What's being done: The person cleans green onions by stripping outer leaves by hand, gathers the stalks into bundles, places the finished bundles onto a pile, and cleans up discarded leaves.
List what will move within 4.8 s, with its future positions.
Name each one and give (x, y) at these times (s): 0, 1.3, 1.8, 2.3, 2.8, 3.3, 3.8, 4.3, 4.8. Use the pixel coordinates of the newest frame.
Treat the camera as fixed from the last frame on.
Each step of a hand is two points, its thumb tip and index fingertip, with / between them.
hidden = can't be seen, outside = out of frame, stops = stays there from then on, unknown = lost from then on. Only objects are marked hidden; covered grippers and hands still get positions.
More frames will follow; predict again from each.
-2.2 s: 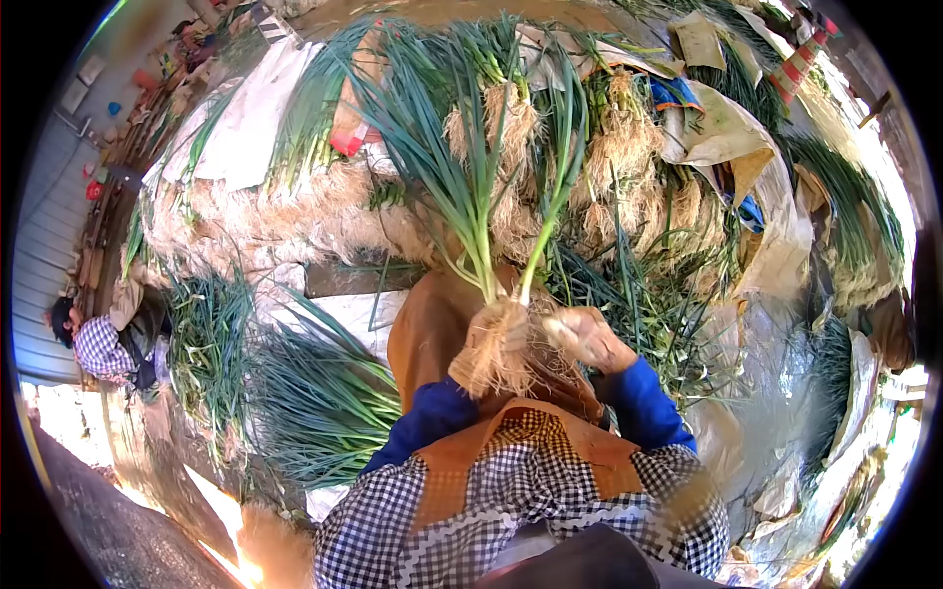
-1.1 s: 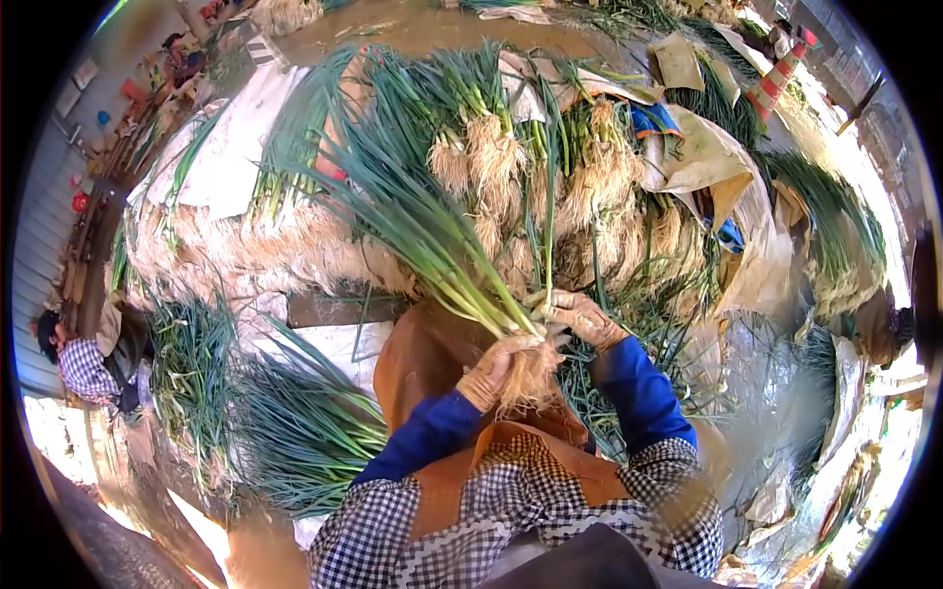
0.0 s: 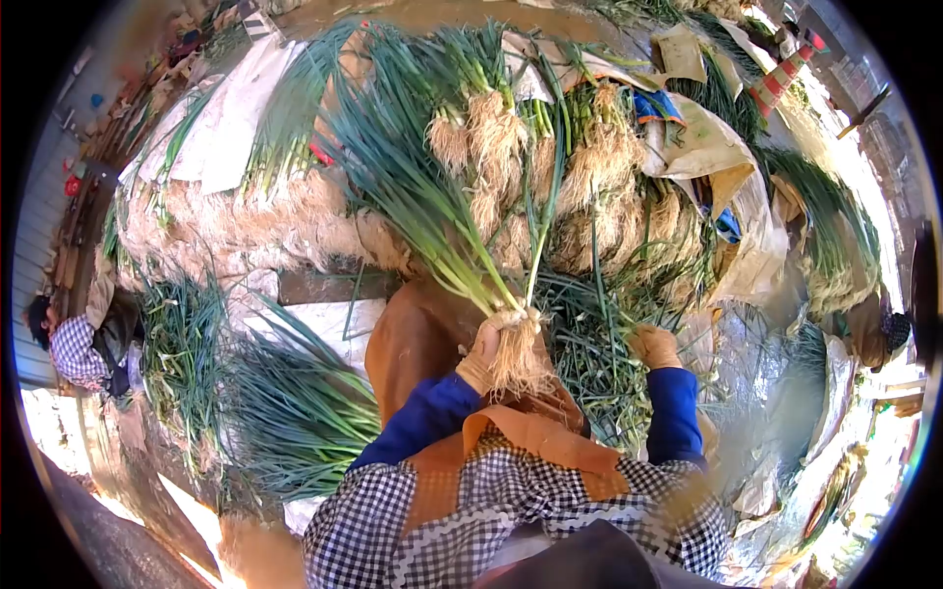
large bunch of green onions: (454, 243) (461, 232) (493, 246) (514, 250) (523, 244) (538, 240) (513, 247) (527, 246) (520, 239)
left hand: (515, 315)/(530, 312) (528, 320)/(534, 306) (561, 322)/(570, 314) (567, 314)/(575, 311) (553, 311)/(570, 305) (561, 304)/(577, 295) (551, 324)/(556, 315) stops
right hand: (630, 337)/(633, 332) (584, 216)/(608, 223) (605, 270)/(607, 269) (601, 284)/(591, 300) (617, 246)/(603, 244) (610, 368)/(608, 366) (581, 253)/(585, 251) (644, 265)/(644, 279) (651, 375)/(635, 374)

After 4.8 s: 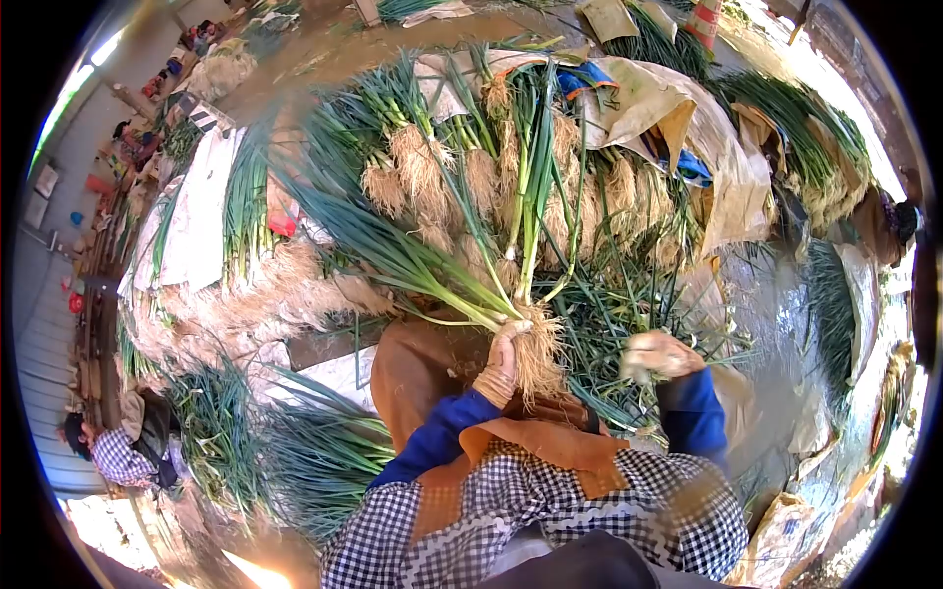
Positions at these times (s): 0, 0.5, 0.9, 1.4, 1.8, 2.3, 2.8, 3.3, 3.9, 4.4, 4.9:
left hand: (524, 325)/(532, 317) (509, 327)/(530, 313) (516, 342)/(527, 331) (513, 337)/(528, 326) (521, 336)/(528, 329) (498, 339)/(517, 329) (503, 318)/(525, 309) (488, 320)/(519, 314) (503, 344)/(531, 327) (511, 337)/(537, 315) (510, 329)/(533, 319)
right hand: (633, 356)/(619, 359) (537, 237)/(514, 246) (527, 247)/(510, 256) (538, 246)/(519, 248) (527, 272)/(530, 265) (527, 237)/(514, 236) (560, 338)/(562, 345) (508, 248)/(493, 242) (532, 266)/(519, 271) (571, 283)/(567, 287) (552, 314)/(553, 312)

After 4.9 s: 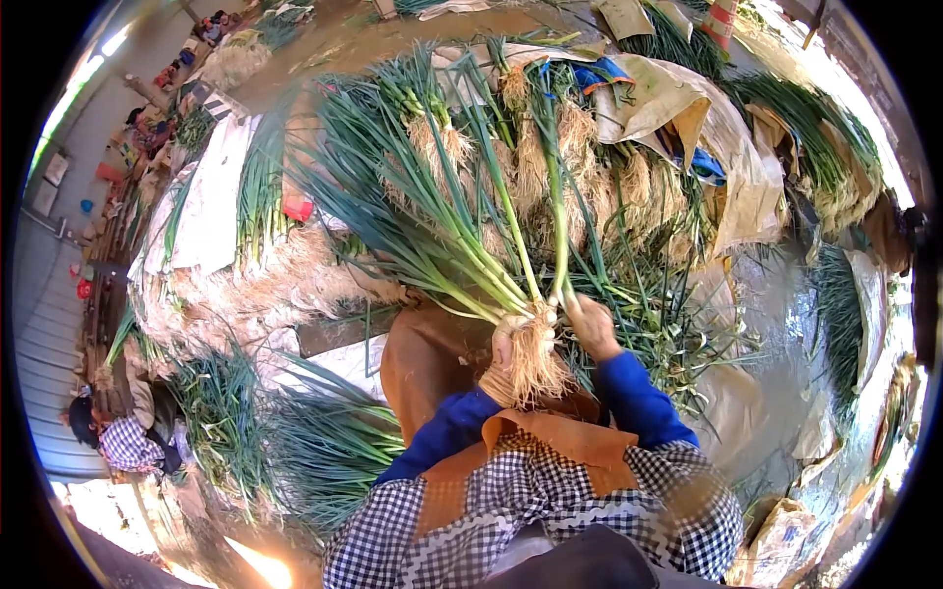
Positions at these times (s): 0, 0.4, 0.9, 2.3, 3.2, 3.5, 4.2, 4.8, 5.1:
large bunch of green onions: (474, 247) hidden hidden (457, 252) (452, 260) (455, 260) (410, 268) (331, 296) (268, 290)
right hand: (566, 305)/(567, 303) (566, 235)/(533, 245) (557, 316)/(552, 320) (578, 362)/(578, 366) (476, 256)/(444, 237) (482, 172)/(478, 167) (555, 139)/(550, 155) (474, 169)/(469, 178) (436, 207)/(432, 178)

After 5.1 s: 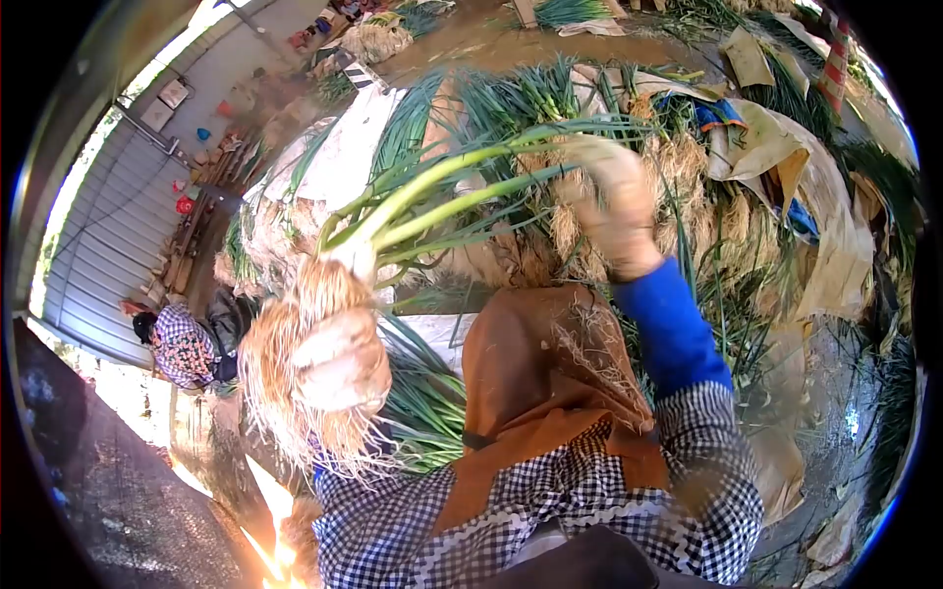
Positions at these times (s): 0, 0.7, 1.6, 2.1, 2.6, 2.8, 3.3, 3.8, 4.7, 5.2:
large bunch of green onions: (398, 221) (301, 225) (310, 233) (301, 230) (196, 352) (279, 391) (426, 444) (403, 426) stops
left hand: (288, 262)/(322, 220) (216, 244)/(239, 200) (219, 251)/(238, 214) (188, 261)/(202, 223) (212, 366)/(220, 330) (292, 419)/(303, 392) (462, 453)/(478, 448) (422, 449)/(421, 450) (424, 479)/(429, 481) (444, 468)/(446, 475)
right hand: (564, 172)/(564, 150) (425, 186)/(409, 168) (451, 250)/(433, 234) (448, 242)/(452, 237) (560, 269)/(559, 264) (584, 282)/(578, 272) (668, 302)/(672, 302) (665, 307)/(672, 308) (625, 310)/(635, 306) (647, 311)/(655, 311)

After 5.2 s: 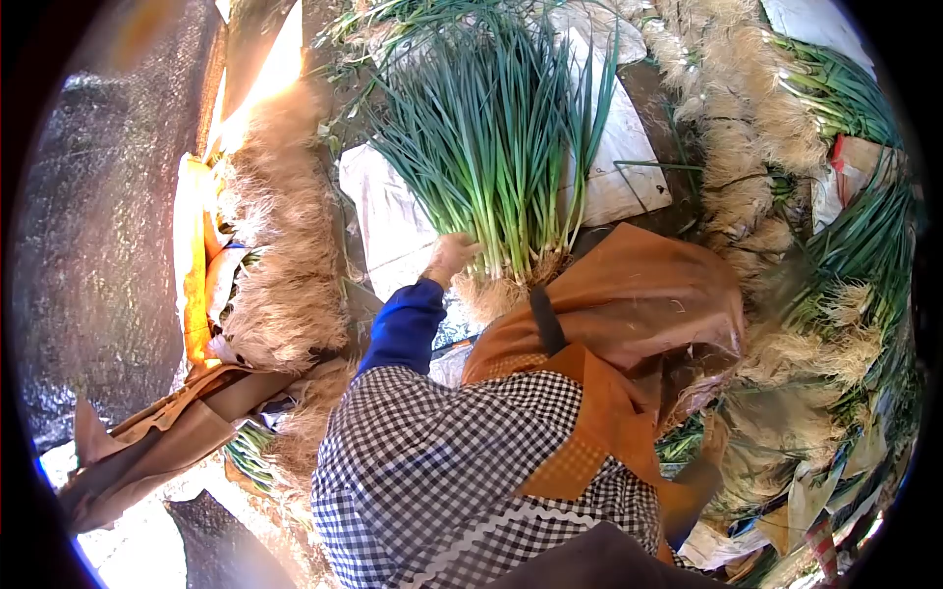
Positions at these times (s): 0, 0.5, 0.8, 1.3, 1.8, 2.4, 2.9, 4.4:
small bunch of green onions: hidden hidden hidden (796, 317) (774, 368) (762, 372) (769, 378) (773, 360)
left hand: (485, 245)/(475, 249) (391, 318)/(395, 317) (466, 337)/(467, 341) (732, 305)/(728, 300) (737, 405)/(739, 405) (730, 409)/(731, 406) (731, 423)/(735, 418) (725, 401)/(735, 393)
right hand: (713, 414)/(709, 411) (708, 423)/(709, 411) (739, 425)/(749, 411) (792, 324)/(806, 324) (756, 430)/(758, 418) (760, 441)/(751, 439) (781, 366)/(775, 373) (757, 404)/(762, 407)

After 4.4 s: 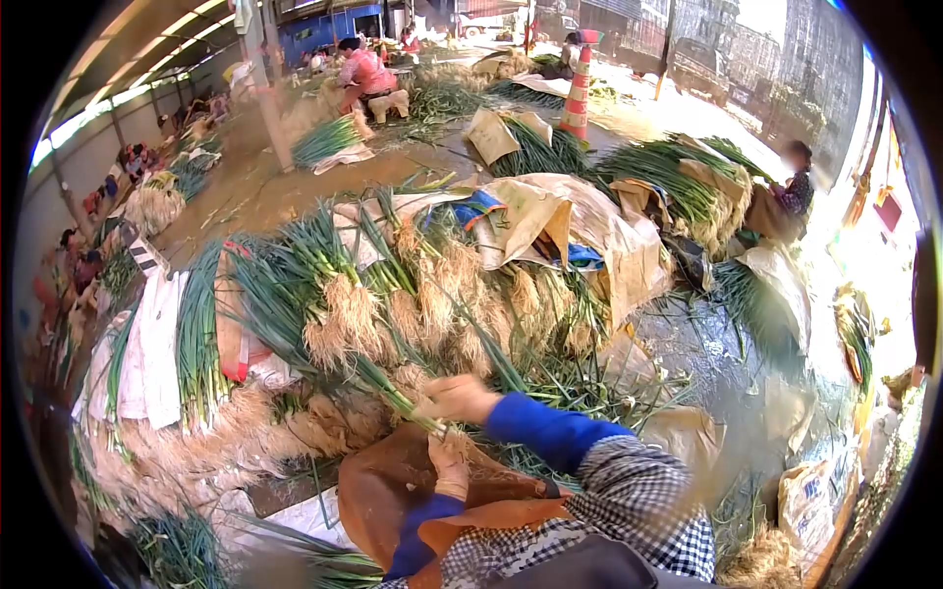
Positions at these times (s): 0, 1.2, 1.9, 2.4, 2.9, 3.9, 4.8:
small bunch of green onions: (398, 398) (394, 410) (405, 405) (404, 403) (407, 411) (288, 444) (401, 395)
left hand: (451, 428)/(443, 418) (430, 437)/(435, 431) (447, 433)/(446, 425) (468, 434)/(452, 420) (445, 436)/(453, 425) (298, 503)/(302, 491) (455, 421)/(457, 419)
right hand: (428, 412)/(436, 394) (409, 424)/(416, 415) (483, 398)/(484, 399) (410, 417)/(423, 408) (422, 414)/(429, 424) (413, 284)/(411, 296) (428, 383)/(436, 389)

